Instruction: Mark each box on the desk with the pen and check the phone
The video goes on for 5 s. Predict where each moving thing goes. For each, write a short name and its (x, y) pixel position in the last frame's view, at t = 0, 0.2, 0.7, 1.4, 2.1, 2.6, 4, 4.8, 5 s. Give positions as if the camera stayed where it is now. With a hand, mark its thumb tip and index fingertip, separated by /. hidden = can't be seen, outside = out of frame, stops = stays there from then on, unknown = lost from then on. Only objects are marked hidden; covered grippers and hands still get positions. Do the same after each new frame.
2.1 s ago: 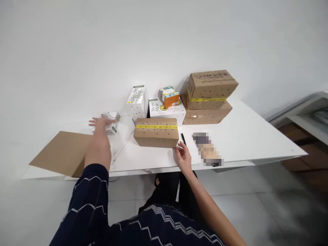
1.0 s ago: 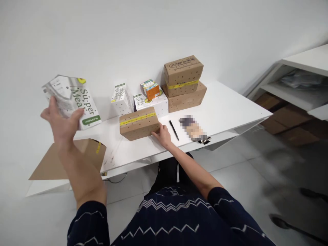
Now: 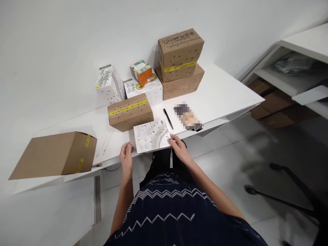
white Super Meal avocado box: (152, 136) (151, 136) (152, 138) (149, 130) (152, 134) (153, 136) (149, 124) stops
black pen: (168, 119) (168, 119) (168, 119) (168, 119) (168, 119) (168, 119) (172, 114) (170, 112) (167, 112)
left hand: (128, 144)/(129, 140) (135, 147)/(136, 144) (128, 145)/(134, 141) (140, 142)/(139, 138) (138, 143)/(138, 138) (133, 144)/(135, 138) (143, 134)/(130, 122) (150, 130)/(150, 128) (149, 130)/(151, 128)
right hand: (169, 139)/(166, 136) (169, 137)/(166, 135) (178, 133)/(169, 130) (167, 137)/(165, 129) (171, 137)/(168, 131) (172, 137)/(168, 130) (171, 120)/(172, 122) (158, 115)/(159, 119) (157, 116)/(158, 120)

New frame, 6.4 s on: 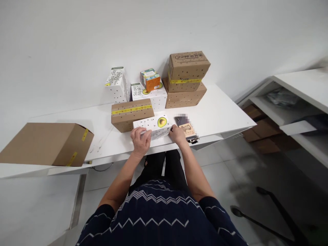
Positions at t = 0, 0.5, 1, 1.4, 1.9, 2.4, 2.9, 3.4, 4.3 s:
white Super Meal avocado box: (152, 128) (152, 127) (152, 128) (152, 128) (148, 126) (144, 125) (143, 124) (143, 124) (152, 128)
smartphone with patterned case: (187, 128) (185, 126) (188, 128) (181, 142) (160, 148) (162, 145) (159, 146) (159, 144) (189, 125)
right hand: (169, 130)/(171, 130) (177, 128)/(187, 121) (186, 128)/(190, 125) (187, 136)/(170, 134) (166, 138)/(149, 142) (168, 135)/(150, 139) (166, 135)/(148, 138) (166, 134)/(147, 135) (185, 128)/(191, 122)

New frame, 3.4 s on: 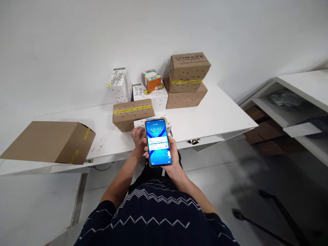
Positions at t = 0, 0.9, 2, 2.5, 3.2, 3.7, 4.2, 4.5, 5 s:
white Super Meal avocado box: (143, 123) (152, 127) (154, 129) (184, 120) (224, 109) stops
small dotted brown box with yellow tape: (133, 113) (133, 113) (133, 113) (133, 113) (136, 115) (140, 118) (143, 122) (145, 124) (145, 126)
smartphone with patterned case: (158, 142) (189, 126) stops
left hand: (148, 135)/(150, 135) (149, 134)/(151, 131) (140, 138)/(140, 133) (113, 120)/(109, 118) (116, 121)/(118, 118) (120, 127)/(118, 121) (125, 132)/(121, 123) (127, 140)/(125, 132) (120, 134)/(124, 133)
right hand: (166, 133)/(147, 134) (186, 129)/(191, 122) (168, 138)/(171, 121) unknown

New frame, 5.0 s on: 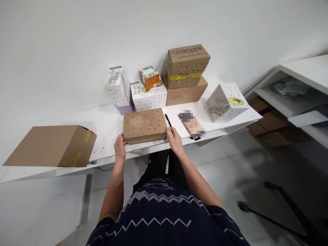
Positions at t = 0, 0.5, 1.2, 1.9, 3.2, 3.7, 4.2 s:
black pen: (169, 122) (169, 122) (169, 122) (170, 128) (168, 107) (151, 110) (153, 110)
left hand: (120, 135)/(125, 134) (124, 137)/(125, 133) (131, 144)/(130, 140) (143, 130)/(143, 122) (146, 129)/(145, 122) stops
right hand: (168, 129)/(165, 132) (166, 131)/(164, 127) (166, 137)/(164, 130) (172, 128)/(173, 125) (164, 110)/(163, 110) (150, 114)/(149, 116) (149, 115)/(149, 117)

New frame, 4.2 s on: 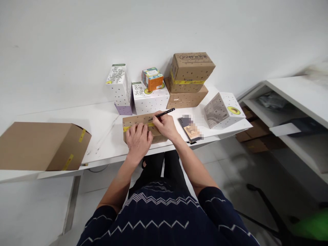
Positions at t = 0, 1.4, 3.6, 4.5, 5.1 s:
small dotted brown box with yellow tape: (146, 128) (149, 127) (146, 127) (149, 129) (96, 130)
black pen: (162, 114) (174, 135) stops
smartphone with patterned case: (190, 128) (188, 125) (157, 140) (184, 125) (183, 127)
left hand: (149, 132)/(148, 124) (149, 131)/(148, 124) (148, 132)/(149, 127) (137, 144)/(140, 121) (105, 133)/(85, 127)
right hand: (154, 117)/(153, 120) (184, 129)/(190, 123) (166, 132)/(145, 132) (181, 129)/(186, 122) (182, 129)/(187, 123)

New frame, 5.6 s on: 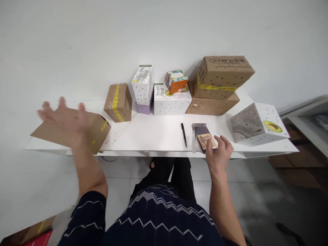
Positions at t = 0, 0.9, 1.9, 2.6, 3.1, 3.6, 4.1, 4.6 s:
large plain brown box with yellow tape: (72, 131) (150, 128) (162, 123) (163, 121) (161, 123) stops
black pen: (184, 135) (184, 135) (184, 135) (184, 135) (184, 135) (188, 132) (189, 130) (235, 122)
right hand: (208, 140)/(211, 136) (173, 140)/(179, 123) (187, 113)/(185, 111) (190, 133)/(191, 121) (186, 143)/(188, 135) (186, 135)/(189, 134) (187, 134)/(187, 137) (205, 114)/(205, 116)

